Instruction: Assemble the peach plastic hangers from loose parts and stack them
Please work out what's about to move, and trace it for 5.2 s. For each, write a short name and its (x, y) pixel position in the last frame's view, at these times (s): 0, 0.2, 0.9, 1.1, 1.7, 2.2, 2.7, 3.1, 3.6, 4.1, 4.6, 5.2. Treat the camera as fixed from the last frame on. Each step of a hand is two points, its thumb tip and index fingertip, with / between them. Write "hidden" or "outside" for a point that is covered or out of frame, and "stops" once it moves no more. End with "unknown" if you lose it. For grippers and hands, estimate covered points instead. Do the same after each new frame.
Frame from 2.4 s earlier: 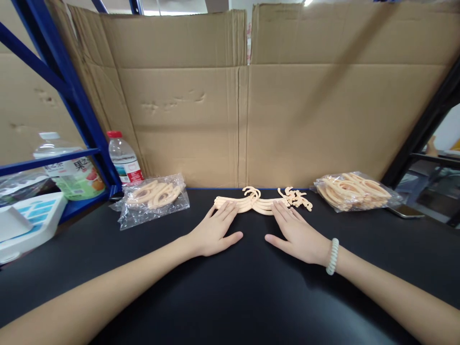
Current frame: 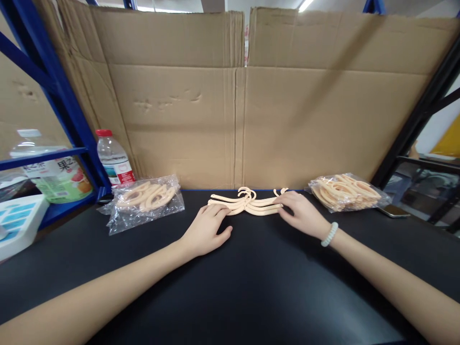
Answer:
peach plastic hanger body: (245, 208) (244, 208) (245, 211) (245, 211) (246, 209) (245, 201) (243, 198) (244, 203) stops
small peach hanger end piece: hidden hidden hidden hidden (290, 194) (299, 186) (283, 193) (287, 190) (287, 200) stops
left hand: (230, 228)/(232, 214) (228, 226)/(232, 214) (225, 218)/(234, 217) (227, 218)/(235, 218) (228, 219)/(236, 218) (227, 218)/(239, 211) stops
right hand: (279, 208)/(274, 206) (296, 196)/(290, 195) (289, 203)/(280, 201) (288, 204)/(282, 203) (289, 202)/(283, 205) (300, 186)/(295, 185) (294, 192)/(288, 194) (283, 209)/(284, 203) (284, 208)/(286, 208) (283, 210)/(281, 210) (283, 210)/(282, 209) (282, 213)/(288, 214)

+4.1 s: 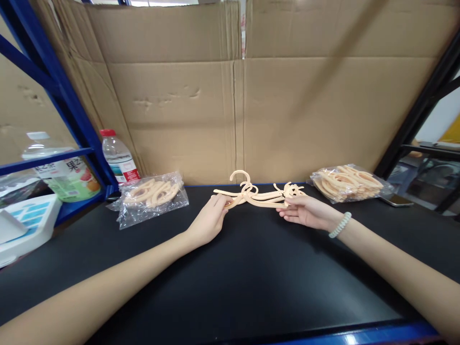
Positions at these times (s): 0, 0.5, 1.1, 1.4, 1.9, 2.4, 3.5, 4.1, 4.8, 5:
peach plastic hanger body: (244, 196) (245, 198) (246, 198) (246, 198) (242, 191) (235, 189) (244, 218) stops
small peach hanger end piece: (287, 194) (288, 194) (289, 192) (291, 191) (292, 187) (294, 191) (310, 223) (307, 220) stops
left hand: (226, 209)/(234, 205) (226, 209)/(235, 205) (226, 210)/(235, 206) (227, 210)/(236, 207) (227, 207)/(235, 202) (221, 204)/(229, 200) (215, 222)/(227, 221) (216, 220)/(226, 219) (219, 221)/(228, 223) (218, 221)/(228, 223)
right hand: (284, 202)/(282, 202) (284, 202)/(283, 201) (283, 204)/(289, 206) (280, 202)/(287, 204) (282, 197)/(279, 191) (294, 191)/(289, 188) (306, 225)/(309, 220) (305, 221)/(309, 218) (275, 212)/(269, 210) (274, 212)/(269, 211)

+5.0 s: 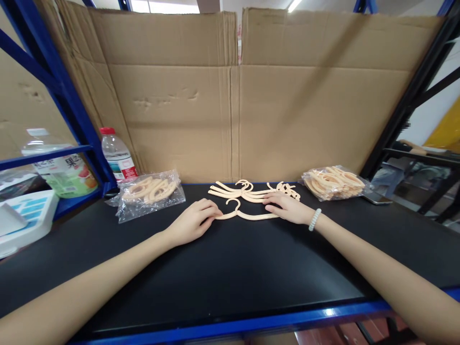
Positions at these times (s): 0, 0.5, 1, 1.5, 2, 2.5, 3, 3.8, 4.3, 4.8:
peach plastic hanger body: (237, 212) (237, 212) (237, 212) (237, 212) (237, 212) (237, 212) (239, 188) stops
small peach hanger end piece: hidden hidden hidden hidden hidden hidden hidden (289, 194) (291, 177) (277, 178)
left hand: (213, 216)/(223, 218) (207, 206)/(215, 207) (207, 205)/(212, 203) (207, 208)/(213, 205) (218, 215)/(224, 212) (217, 212)/(221, 208) (213, 209)/(217, 205) (215, 209)/(216, 215) stops
right hand: (265, 208)/(261, 208) (291, 182)/(290, 189) (290, 184)/(292, 193) (289, 190)/(290, 195) (271, 204)/(268, 202) (279, 193)/(282, 193) (271, 202)/(279, 201) (290, 197)/(283, 196) (293, 176)/(290, 177) (281, 188)/(282, 187)

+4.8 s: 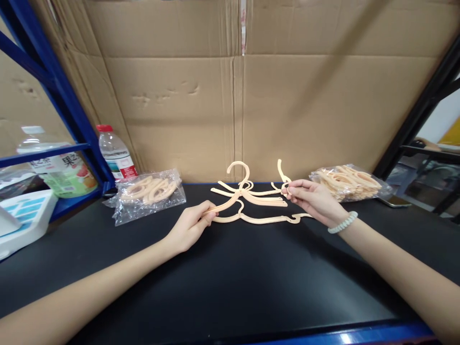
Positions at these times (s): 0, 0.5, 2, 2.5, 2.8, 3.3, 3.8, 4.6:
peach plastic hanger body: (241, 191) (239, 191) (242, 197) (238, 190) (234, 188) (234, 193) (239, 215) (238, 213)
peach plastic hanger body: (241, 191) (239, 191) (242, 197) (238, 190) (234, 188) (233, 193) (238, 216) (238, 217)
small peach hanger end piece: (285, 178) (298, 187) (294, 188) (294, 186) (296, 182) (294, 205) (298, 217) hidden
left hand: (216, 212)/(215, 220) (216, 212)/(215, 220) (216, 213)/(215, 220) (215, 212)/(216, 219) (214, 209)/(216, 208) (206, 207)/(204, 209) (208, 221)/(205, 227) (211, 222)/(219, 219)
right hand: (289, 189)/(290, 188) (288, 196)/(290, 194) (283, 201)/(291, 203) (278, 198)/(288, 198) (287, 189)/(285, 189) (297, 205)/(293, 202) (300, 220)/(301, 219) (274, 222)/(267, 213)

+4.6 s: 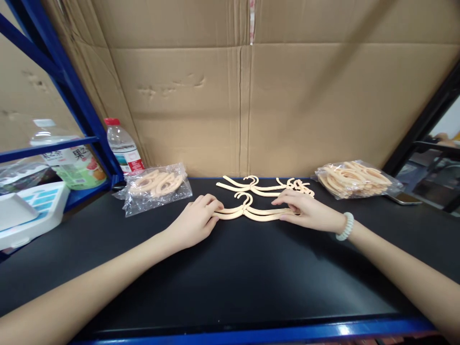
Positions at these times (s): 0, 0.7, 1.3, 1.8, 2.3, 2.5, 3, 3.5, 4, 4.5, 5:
left hand: (217, 215)/(225, 213) (220, 213)/(230, 213) (219, 216)/(231, 213) (219, 217)/(231, 215) (219, 217)/(231, 215) (219, 217)/(231, 215) (219, 217)/(231, 214) (217, 209)/(223, 202) (211, 202)/(213, 195) (217, 204)/(220, 196) (218, 205)/(221, 196)
right hand: (280, 216)/(272, 207) (286, 214)/(284, 213) (286, 211)/(284, 214) (289, 209)/(283, 213) (289, 208)/(281, 213) (288, 208)/(281, 213) (289, 208)/(281, 214) (299, 184)/(295, 185) (321, 175)/(322, 174) (287, 193)/(284, 192) (284, 195)/(285, 197)

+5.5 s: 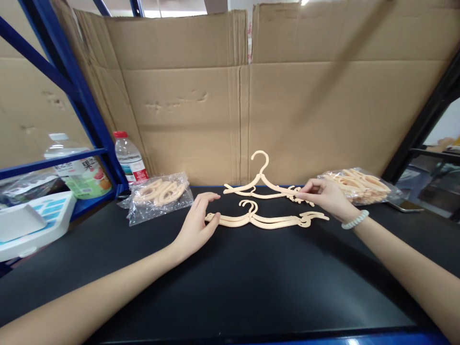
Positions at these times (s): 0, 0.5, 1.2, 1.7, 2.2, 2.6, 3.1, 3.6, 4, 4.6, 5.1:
peach plastic hanger body: (260, 176) (247, 194) (249, 195) (248, 196) (246, 193) (246, 193) (250, 198) (252, 200) stops
small peach hanger end piece: hidden hidden (307, 197) (306, 197) (315, 176) (305, 182) (300, 197) stops
left hand: (218, 212)/(221, 199) (226, 219)/(232, 209) (224, 218)/(231, 216) (225, 217)/(231, 215) (224, 216)/(229, 215) stops
right hand: (296, 195)/(303, 196) (290, 209)/(300, 208) (306, 200)/(300, 193) (303, 197)/(300, 198) (321, 171)/(318, 173) (302, 191)/(306, 175) (294, 203)/(296, 203) (291, 205)/(293, 208) (291, 208)/(299, 210) (290, 209)/(299, 208) (292, 208)/(297, 212)

